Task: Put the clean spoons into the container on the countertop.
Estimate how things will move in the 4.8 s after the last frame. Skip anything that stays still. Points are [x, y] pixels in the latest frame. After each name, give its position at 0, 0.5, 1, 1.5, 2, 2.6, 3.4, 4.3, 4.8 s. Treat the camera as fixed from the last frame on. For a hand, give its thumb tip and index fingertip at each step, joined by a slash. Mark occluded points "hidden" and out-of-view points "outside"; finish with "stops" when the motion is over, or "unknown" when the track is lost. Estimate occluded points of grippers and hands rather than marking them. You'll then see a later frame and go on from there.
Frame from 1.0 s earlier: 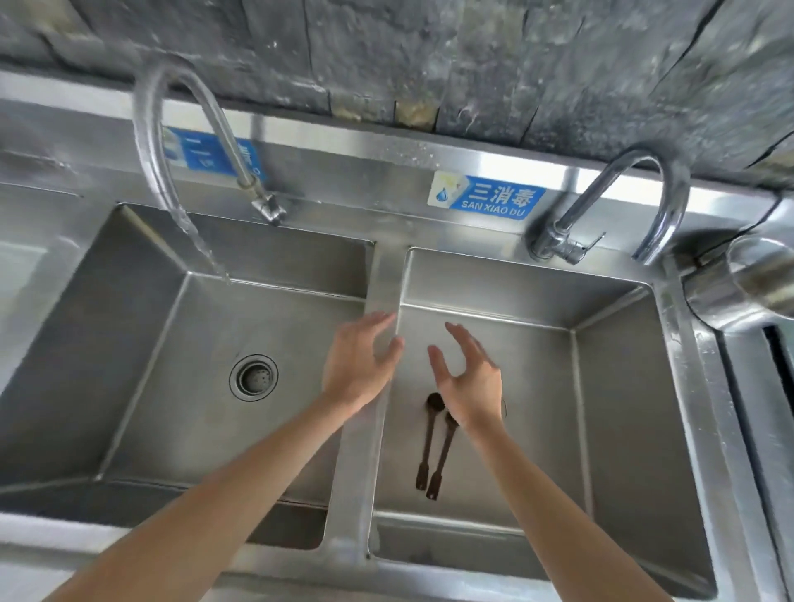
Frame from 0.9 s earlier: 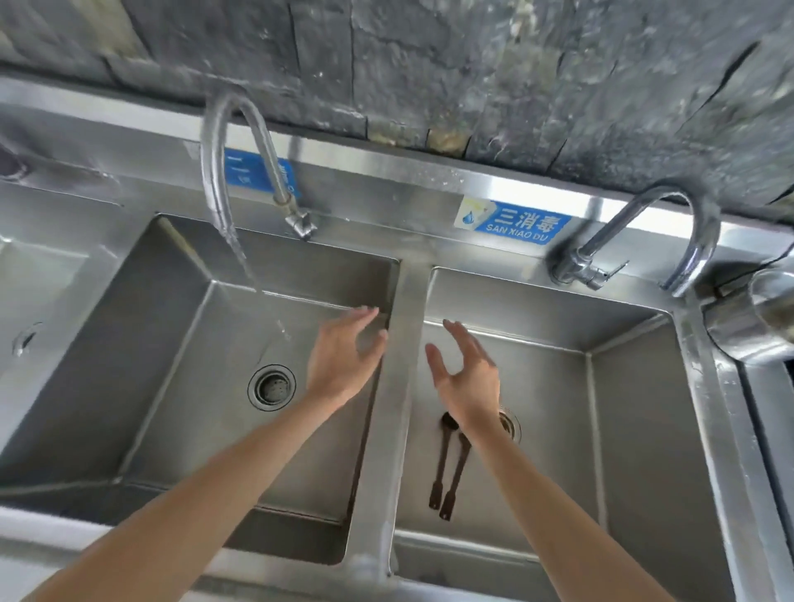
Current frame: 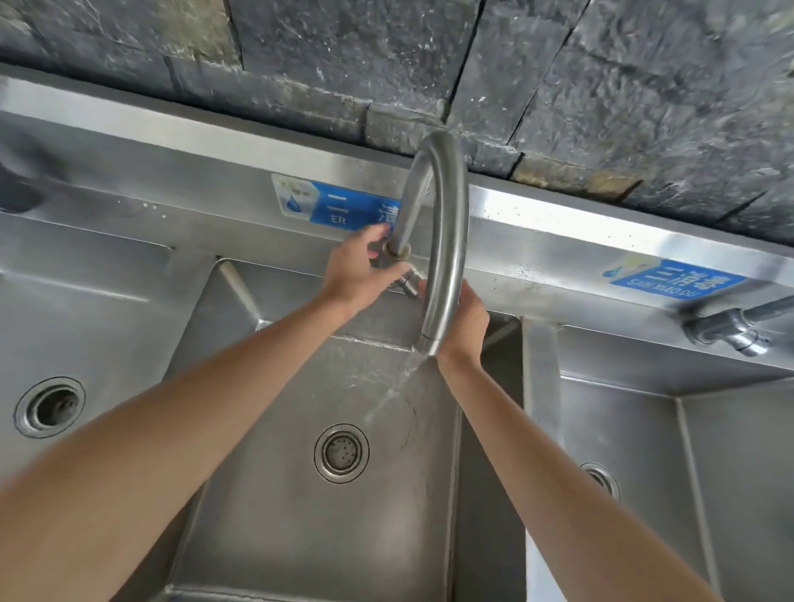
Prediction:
dark brown long-handled spoon: [553, 545] [553, 545] [553, 545] [553, 545] [553, 545] [556, 532] [667, 517] [772, 552] outside
dark brown long-handled spoon: [572, 560] [572, 560] [572, 560] [572, 560] [572, 560] [567, 544] [704, 544] outside outside
left hand: [406, 271]/[394, 240] [409, 260]/[398, 241] [414, 267]/[401, 249] [484, 343]/[471, 305] [662, 496]/[651, 462] [553, 530]/[540, 521] [661, 515]/[652, 505] [720, 530]/[724, 538] outside
right hand: [426, 289]/[432, 291] [425, 281]/[424, 264] [413, 285]/[424, 281] [551, 353]/[556, 330] [655, 481]/[639, 456] [570, 541]/[566, 535] [698, 528]/[696, 521] outside outside

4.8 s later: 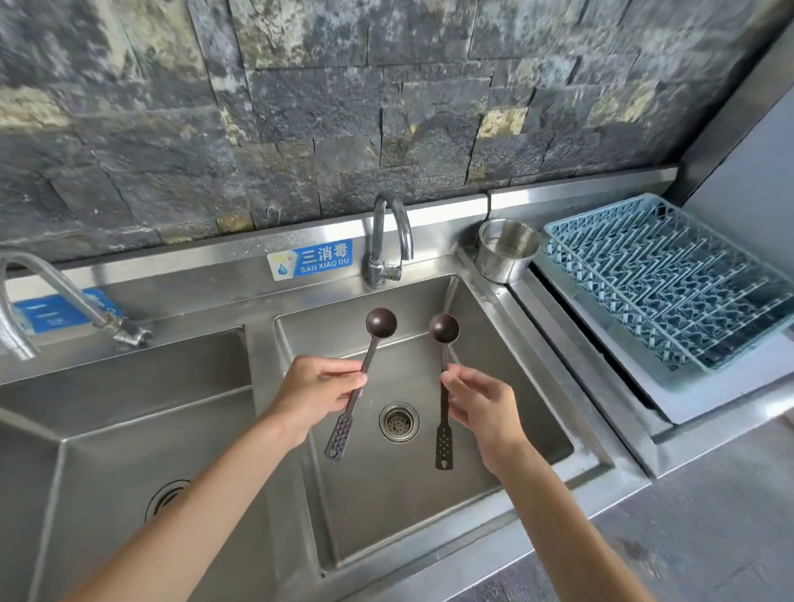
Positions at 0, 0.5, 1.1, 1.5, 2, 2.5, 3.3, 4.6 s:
dark brown long-handled spoon: [360, 380] [381, 523] outside hidden hidden hidden hidden hidden
dark brown long-handled spoon: [444, 389] [452, 592] outside hidden hidden hidden hidden hidden
left hand: [365, 383]/[364, 368] [390, 512]/[396, 483] outside unknown
right hand: [444, 378]/[440, 381] [465, 544]/[448, 542] outside unknown

